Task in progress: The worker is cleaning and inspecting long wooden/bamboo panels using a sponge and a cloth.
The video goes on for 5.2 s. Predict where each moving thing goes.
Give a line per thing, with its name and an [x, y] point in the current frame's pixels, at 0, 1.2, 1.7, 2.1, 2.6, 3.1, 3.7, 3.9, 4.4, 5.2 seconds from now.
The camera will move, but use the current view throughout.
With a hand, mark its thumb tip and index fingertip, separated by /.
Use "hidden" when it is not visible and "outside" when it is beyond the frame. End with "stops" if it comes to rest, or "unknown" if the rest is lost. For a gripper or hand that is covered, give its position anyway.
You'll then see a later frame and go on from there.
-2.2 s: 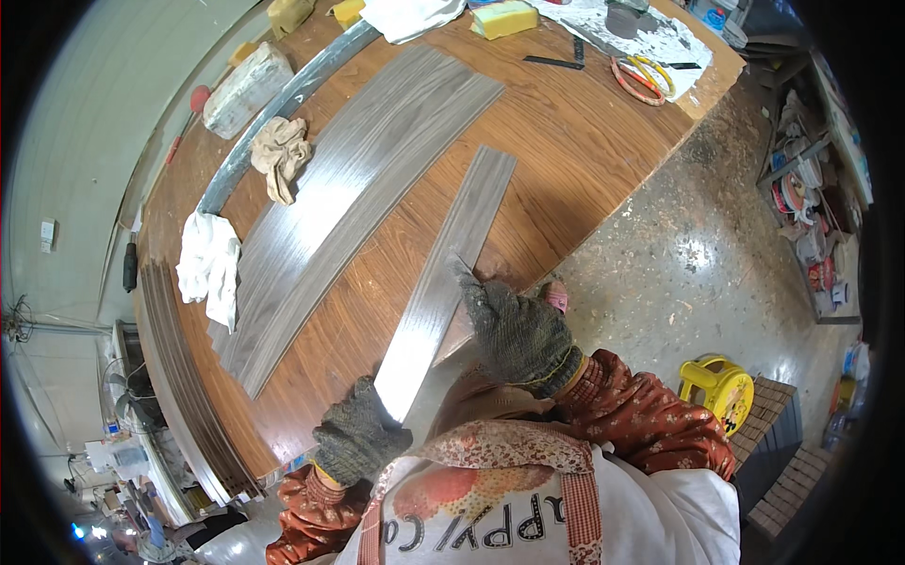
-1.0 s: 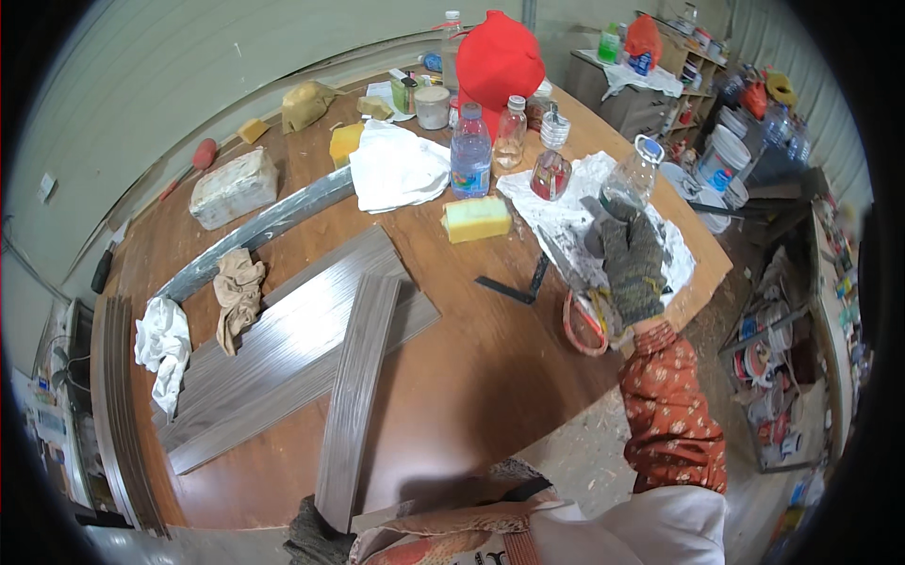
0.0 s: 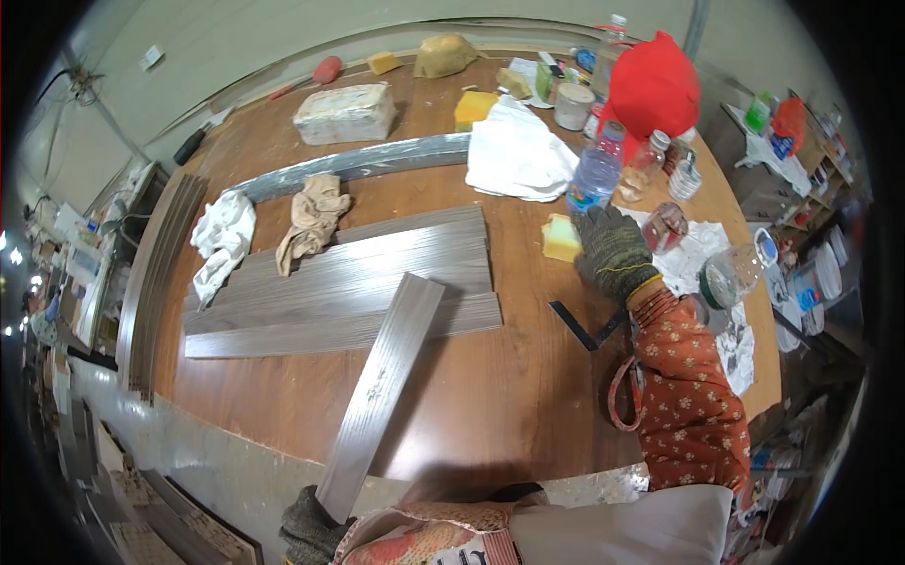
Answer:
narrow grey wood-grain panel: [375, 398] [374, 409] [371, 416] [370, 414] [350, 373] [389, 361] [384, 359] [389, 360] [389, 373] [389, 371]
small metal scraper blade: [666, 236] [666, 236] [666, 236] [666, 236] [666, 236] [677, 216] [688, 193] [529, 287] [411, 335] [412, 331]
yellow and pale green sponge: [563, 239] [407, 347] [406, 362] [388, 380] [525, 294] [647, 254] stops
left hand: [361, 514]/[321, 487] [358, 502]/[331, 481] [355, 502]/[329, 486] [355, 502]/[328, 486] [342, 498]/[307, 473] [363, 487]/[329, 455] [378, 478]/[338, 454] [383, 477]/[343, 447] stops
right hand: [590, 255]/[588, 218] [409, 357]/[400, 312] [419, 358]/[406, 330] [379, 377]/[381, 361] [531, 308]/[554, 257] [686, 245]/[693, 201] [706, 217]/[701, 204] [552, 304]/[543, 290] [421, 356]/[418, 341] [432, 351]/[420, 326]

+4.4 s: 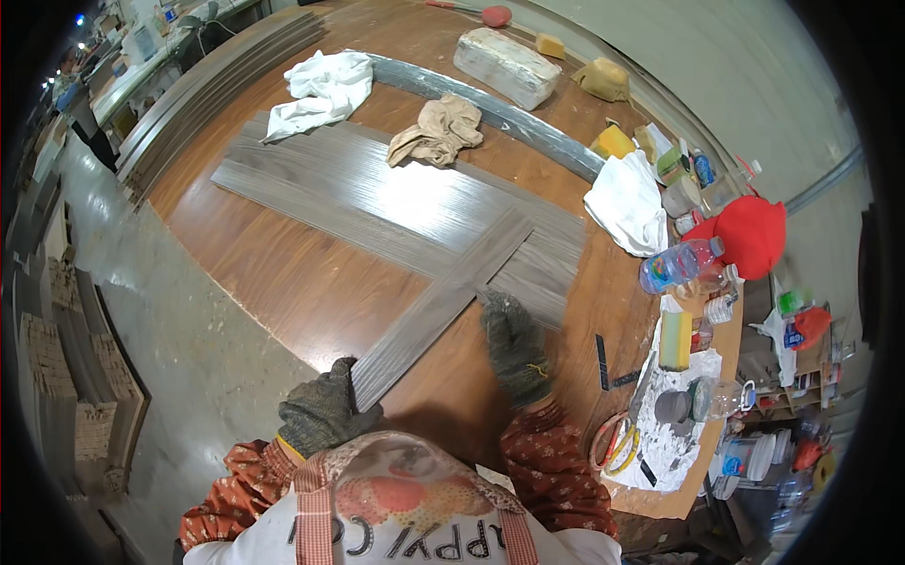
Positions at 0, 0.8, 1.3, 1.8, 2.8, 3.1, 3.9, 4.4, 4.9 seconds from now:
narrow grey wood-grain panel: [431, 314] [432, 311] [431, 313] [432, 313] [430, 311] [431, 311] [430, 306] [420, 294] [417, 294]
small metal scraper blade: [481, 292] [471, 287] [472, 284] [473, 283] [464, 286] [466, 288] [464, 293] [486, 272] [507, 252]
right hand: [487, 316]/[487, 301] [483, 315]/[487, 288] [489, 313]/[490, 286] [493, 297]/[497, 277] [482, 314]/[482, 288] [481, 313]/[486, 288] [480, 313]/[481, 300] [682, 352]/[696, 332] [649, 321]/[656, 302]

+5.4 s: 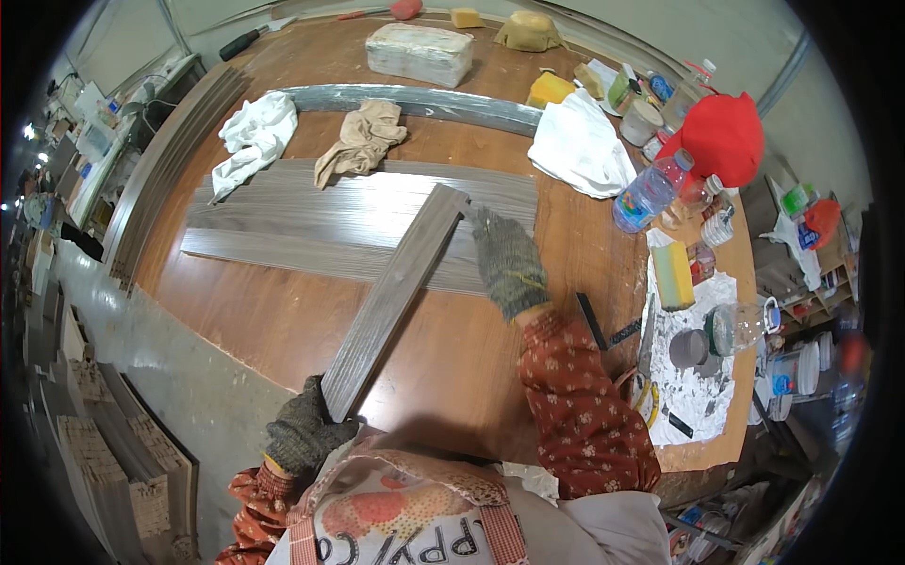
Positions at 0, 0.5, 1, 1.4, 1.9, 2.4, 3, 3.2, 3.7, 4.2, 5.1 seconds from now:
narrow grey wood-grain panel: [389, 298] [386, 299] [382, 296] [370, 297] [376, 296] [373, 291] [371, 289] [374, 289] [388, 299] [373, 313] [324, 339]
small metal scraper blade: [465, 210] [461, 209] [462, 199] [617, 206] [706, 267] [709, 274] stops
yellow and pale green sponge: [673, 274] [673, 274] [673, 274] [673, 274] [673, 274] [673, 274] [673, 274] [673, 274] [667, 261] [545, 258] [445, 151]
large clear bottle with white handle: [740, 326] [740, 326] [740, 326] [740, 326] [740, 326] [743, 339] [709, 342] [701, 348] [708, 344] stops
left hand: [360, 426]/[323, 380] [356, 428]/[322, 382] [349, 427]/[325, 382] [338, 425]/[323, 392] [342, 425]/[324, 388] [340, 424]/[320, 387] [337, 420]/[322, 387] [341, 419]/[322, 388] [358, 425]/[323, 380] [348, 437]/[318, 395] [288, 463]/[275, 418]
right hand: [479, 232]/[467, 203] [476, 236]/[468, 212] [475, 233]/[475, 203] [614, 241]/[627, 221] [715, 264]/[725, 248] [774, 312]/[785, 305] [746, 328]/[765, 306] [738, 329]/[756, 305] [674, 274]/[690, 250] [508, 286]/[516, 240] [414, 175]/[436, 146]

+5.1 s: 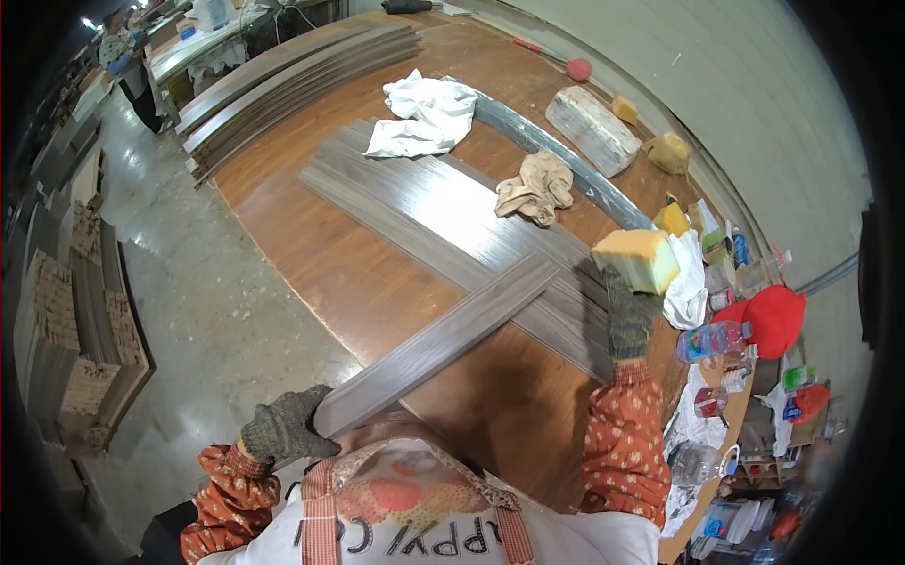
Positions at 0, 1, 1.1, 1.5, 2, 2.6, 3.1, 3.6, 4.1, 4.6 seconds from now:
narrow grey wood-grain panel: [428, 349] [398, 306] [406, 286] [387, 257] [368, 245] [369, 251] [362, 251] [359, 247] [345, 259] [382, 255]
yellow and pale green sponge: [635, 260] [620, 262] [636, 266] [681, 296] [659, 304] stops
beige cloth: [536, 188] [536, 188] [536, 188] [536, 188] [556, 180] [452, 172] [446, 181] [443, 182] [435, 188] [519, 169]
left hand: [339, 455]/[331, 401] [304, 373]/[304, 328] [311, 364]/[307, 318] [325, 357]/[305, 312] [313, 350]/[291, 307] [324, 333]/[310, 293] [312, 332]/[299, 285] [309, 325]/[296, 280] [305, 328]/[297, 286] [316, 335]/[308, 293]
right hand: [606, 264]/[625, 249] [590, 265]/[627, 263] [611, 271]/[652, 272] [688, 293]/[710, 276] [544, 192]/[553, 188] [418, 194]/[431, 200] [398, 206]/[408, 204] [409, 211]/[415, 206] [398, 219]/[409, 207] [488, 192]/[505, 161]

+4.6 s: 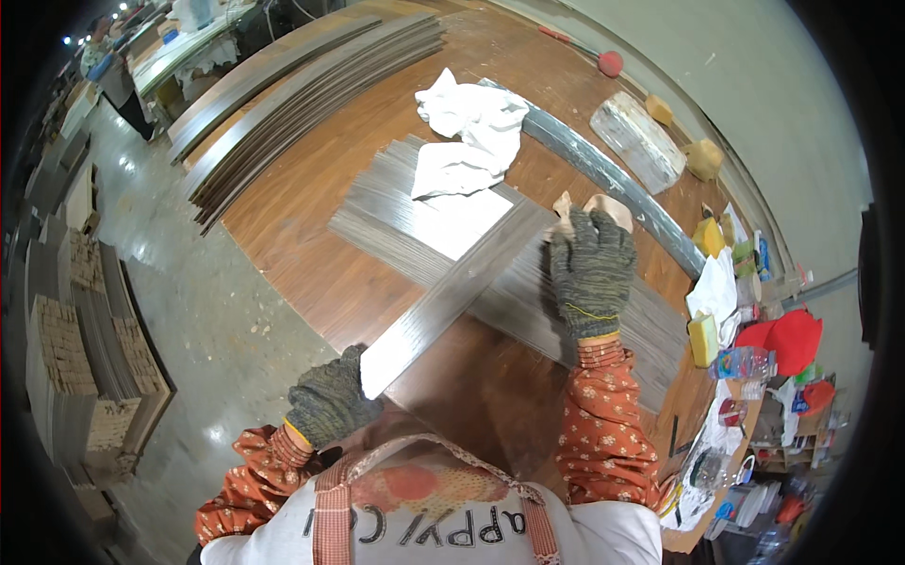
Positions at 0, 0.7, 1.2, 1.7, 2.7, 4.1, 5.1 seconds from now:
narrow grey wood-grain panel: [441, 305] [394, 276] [436, 304] [419, 331] [436, 363] [532, 432] [535, 437]
small metal scraper blade: hidden hidden hidden hidden hidden [766, 411] [580, 458]
beige cloth: [594, 216] [598, 248] [516, 271] [495, 299] [530, 357] [669, 346] [669, 346]
left hand: [379, 399]/[362, 351] [349, 403]/[320, 360] [389, 399]/[364, 348] [396, 403]/[367, 351] [385, 406]/[403, 348] [522, 426]/[535, 400] [523, 429]/[532, 401]
right hand: [560, 240]/[580, 206] [598, 222]/[612, 202] [499, 272]/[491, 243] [479, 287]/[480, 258] [482, 349]/[491, 334] [738, 430]/[736, 427] [599, 464]/[590, 456]

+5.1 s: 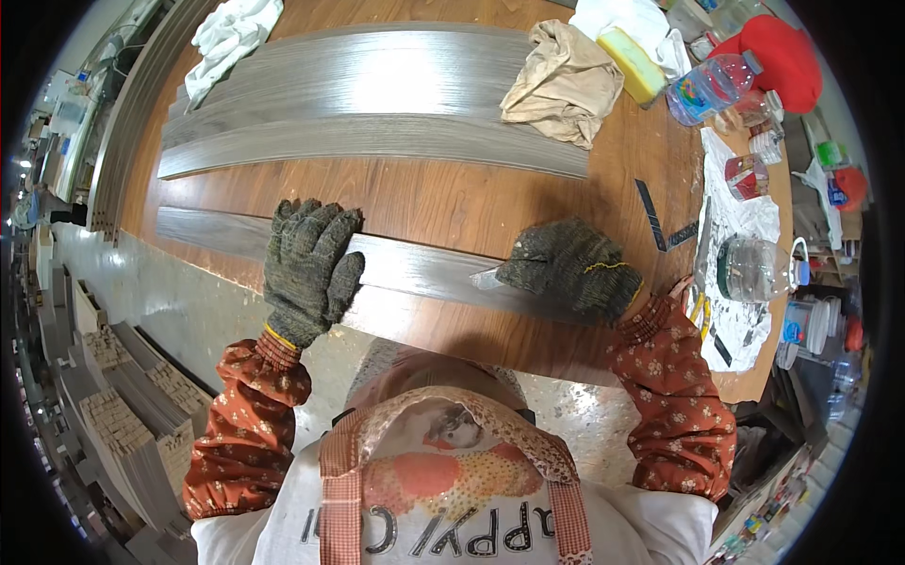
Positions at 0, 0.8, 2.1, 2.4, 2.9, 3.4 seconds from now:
narrow grey wood-grain panel: [385, 263] [384, 264] [386, 258] [392, 257] [409, 254] [407, 255]
small metal scraper blade: [486, 278] [493, 268] [504, 293] [490, 301] [482, 289] [481, 283]
left hand: [356, 256]/[353, 217] [358, 258]/[355, 217] [370, 277]/[362, 219] [368, 283]/[369, 226] [357, 274]/[359, 218] [359, 276]/[362, 220]
right hand: [525, 280]/[503, 272] [520, 281]/[517, 275] [505, 346]/[518, 301] [463, 346]/[496, 317] [446, 339]/[488, 307] [449, 336]/[483, 302]

